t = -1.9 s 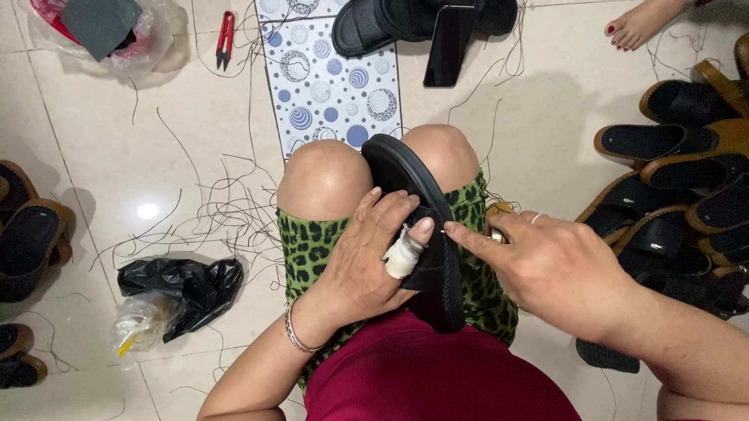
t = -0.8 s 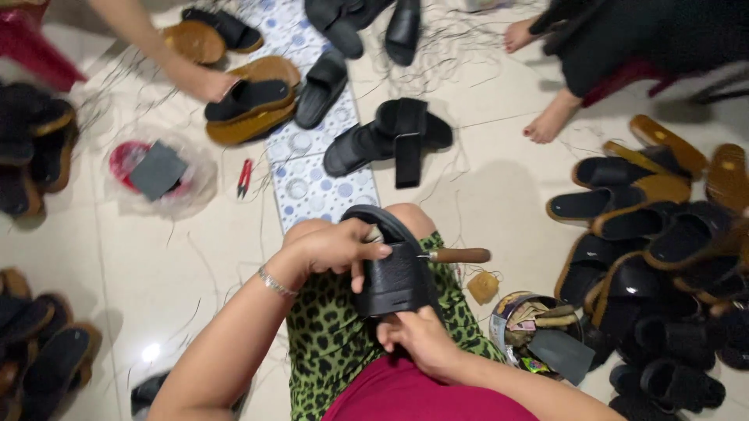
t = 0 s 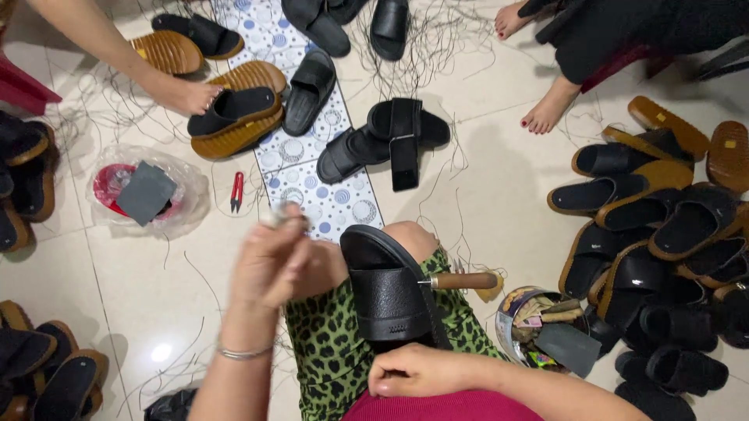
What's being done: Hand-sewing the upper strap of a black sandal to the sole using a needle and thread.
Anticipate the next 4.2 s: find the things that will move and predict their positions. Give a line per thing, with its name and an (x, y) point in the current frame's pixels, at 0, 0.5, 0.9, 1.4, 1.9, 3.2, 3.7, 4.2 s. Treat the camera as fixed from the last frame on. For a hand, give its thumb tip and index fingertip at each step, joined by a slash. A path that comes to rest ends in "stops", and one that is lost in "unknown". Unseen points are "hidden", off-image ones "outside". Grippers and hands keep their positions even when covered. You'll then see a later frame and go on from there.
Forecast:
black slide sandal: (392, 298) (395, 305) (396, 306) (409, 310) (418, 313) (407, 317) (405, 299) (405, 299)
black sewing thread: (322, 240) (214, 272) (307, 272) (326, 249) hidden (478, 268) (344, 254) hidden
left hand: (295, 220)/(297, 218) (101, 281)/(75, 276) (361, 294)/(360, 283) (374, 307)/(379, 301) (399, 279)/(387, 279) (373, 265)/(374, 247) (309, 243)/(310, 224) (324, 268)/(325, 241)
right hand: (380, 390)/(377, 392) (437, 296)/(430, 280) (432, 305)/(428, 287) (438, 313)/(439, 298) (446, 325)/(446, 302) (461, 313)/(468, 323) (479, 279)/(479, 266) (624, 208)/(622, 179)

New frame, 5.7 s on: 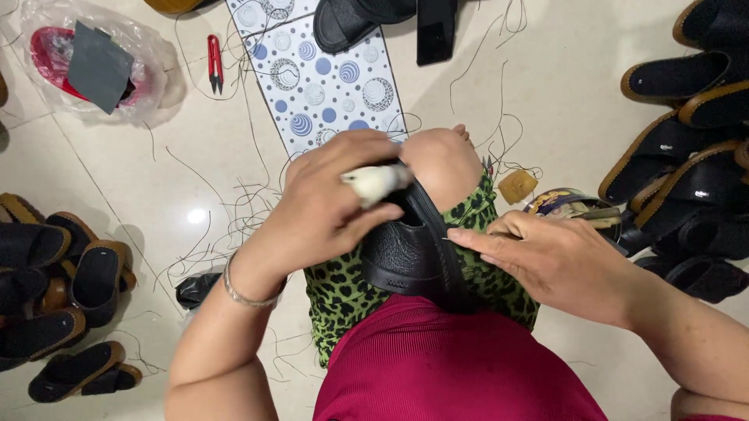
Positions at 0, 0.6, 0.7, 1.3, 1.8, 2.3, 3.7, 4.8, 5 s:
black slide sandal: (413, 240) (422, 238) (421, 237) (427, 225) (430, 239) (431, 238) (422, 219) (427, 223) (420, 210)
wooden-handled sewing awl: (501, 237) (498, 245) (495, 242) (491, 242) (487, 261) (485, 261) hidden hidden hidden
left hand: (400, 211)/(402, 176) (423, 210)/(407, 199) (424, 210)/(410, 198) (394, 223)/(389, 212) (418, 218)/(412, 211) (414, 240)/(424, 225) (364, 187)/(357, 162) (368, 268)/(377, 280) (337, 148)/(362, 162)
right hand: (502, 258)/(455, 234) (496, 263)/(461, 229) (487, 260)/(461, 229) (466, 246)/(468, 218) (472, 267)/(471, 234) (470, 264)/(472, 233) (564, 271)/(559, 292) (651, 105)/(646, 95) (528, 206)/(517, 181)

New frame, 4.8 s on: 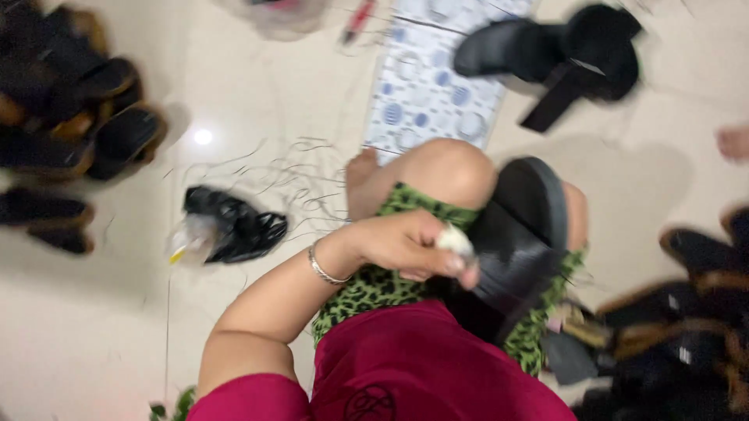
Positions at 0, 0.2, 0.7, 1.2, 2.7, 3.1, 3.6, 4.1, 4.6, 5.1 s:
black slide sandal: (513, 249) (516, 235) (516, 235) (529, 234) (530, 244) (530, 245) (526, 247) (530, 243) (520, 242) (521, 251)
wooden-handled sewing awl: hidden hidden hidden (598, 273) hidden (577, 293) (617, 314) (595, 289) hidden hidden
black sewing thread: hidden hidden (457, 157) (483, 146) hidden hidden (488, 181) (492, 151) hidden hidden
left hand: (462, 260)/(462, 274) (510, 147)/(515, 170) (362, 30)/(381, 56) (536, 275)/(567, 216) (543, 233)/(545, 221) (532, 246)/(564, 219) (453, 154)/(468, 120) (541, 270)/(546, 223) (519, 205)/(535, 192) (520, 222)/(518, 217)
right hand: (727, 249)/(722, 240) (598, 278)/(595, 254) (619, 247)/(605, 261) (578, 293)/(556, 251) (548, 272)/(554, 253) (547, 305)/(553, 263) (609, 318)/(609, 285) (581, 305)/(570, 260) (561, 268)/(574, 257) (560, 277)/(576, 265)

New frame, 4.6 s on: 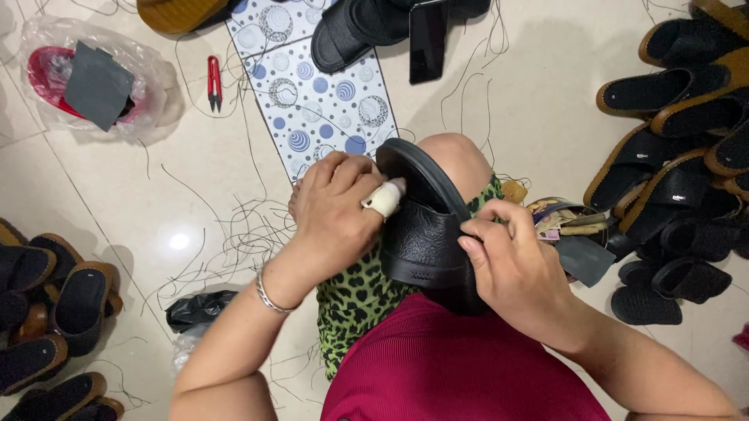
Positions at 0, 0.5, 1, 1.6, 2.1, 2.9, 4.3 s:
black slide sandal: (426, 228) (434, 234) (430, 233) (435, 233) (436, 231) (429, 229) (442, 236)
left hand: (396, 203)/(400, 185) (407, 216)/(402, 214) (415, 215)/(420, 192) (420, 232)/(432, 207) (418, 228)/(434, 186) (370, 185)/(363, 163) (424, 237)/(434, 198)
right hand: (468, 235)/(472, 220) (475, 242)/(479, 226) (467, 241)/(471, 223) (479, 257)/(467, 225) (477, 248)/(469, 228) (471, 236)/(470, 218) (589, 283)/(544, 239)

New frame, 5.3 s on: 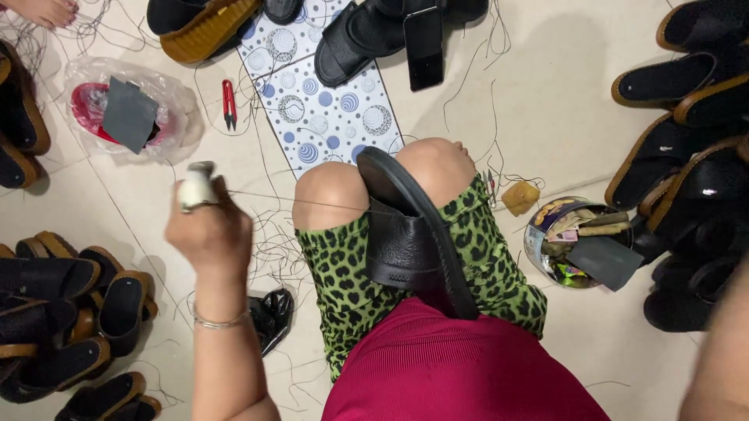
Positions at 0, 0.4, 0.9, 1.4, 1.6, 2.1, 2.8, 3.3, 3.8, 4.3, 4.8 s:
wooden-handled sewing awl: hidden hidden hidden (592, 157) (563, 178) (492, 232) hidden hidden (463, 245) (519, 236) (578, 227)
black sewing thread: (298, 201) (545, 171) (398, 219) (297, 229) (322, 221) hidden hidden hidden hidden hidden (476, 220)
left hand: (232, 179)/(222, 164) (368, 225)/(363, 212) (280, 176)/(330, 195) (204, 234)/(205, 258) (250, 212)/(235, 200) (411, 218)/(399, 199) (408, 217)/(388, 205) (363, 243)/(352, 249) (387, 227)/(391, 212) (392, 245)/(411, 201) (386, 217)/(379, 185)
right hand: (717, 118)/(690, 127) (592, 144)/(593, 126) (482, 255)/(477, 270) (576, 147)/(579, 97) (511, 228)/(478, 193) (496, 255)/(447, 230) (449, 240)/(436, 228) (440, 244)/(445, 227) (451, 255)/(448, 229) (446, 253)/(442, 230) (541, 254)/(521, 219)

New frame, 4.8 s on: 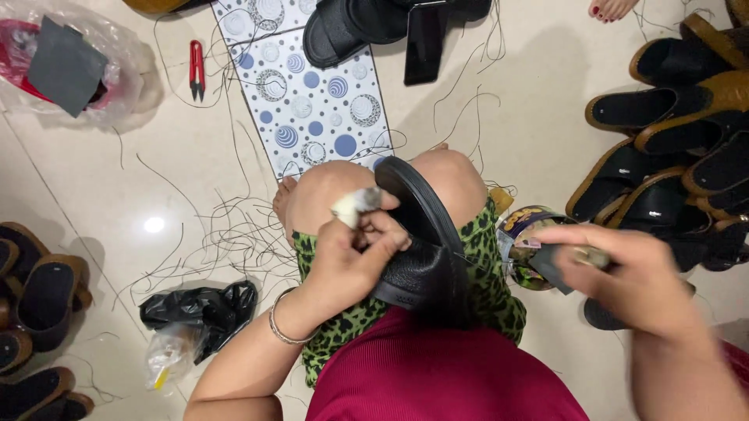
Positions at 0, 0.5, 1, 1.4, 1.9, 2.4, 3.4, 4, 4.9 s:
wooden-handled sewing awl: (590, 257) (531, 259) hidden hidden hidden hidden hidden (514, 247) (469, 250)
black sewing thread: (491, 244) (470, 257) (401, 239) (403, 244) (527, 193) (570, 168) (341, 203) (336, 195) (342, 204)
left hand: (401, 238)/(396, 203) (386, 240)/(381, 218) (379, 252)/(375, 249) (363, 266)/(339, 281) (367, 284)/(329, 303) (395, 197)/(411, 189) (429, 266)/(422, 240) (433, 259)/(416, 243) (435, 255)/(423, 254)
right hand: (549, 280)/(532, 244) (500, 261)/(486, 252) (493, 218)/(481, 204) (574, 184)/(574, 175) (574, 179)/(582, 167) (520, 228)/(520, 192) (508, 257)/(480, 219) (517, 268)/(468, 238) (476, 261)/(465, 243)

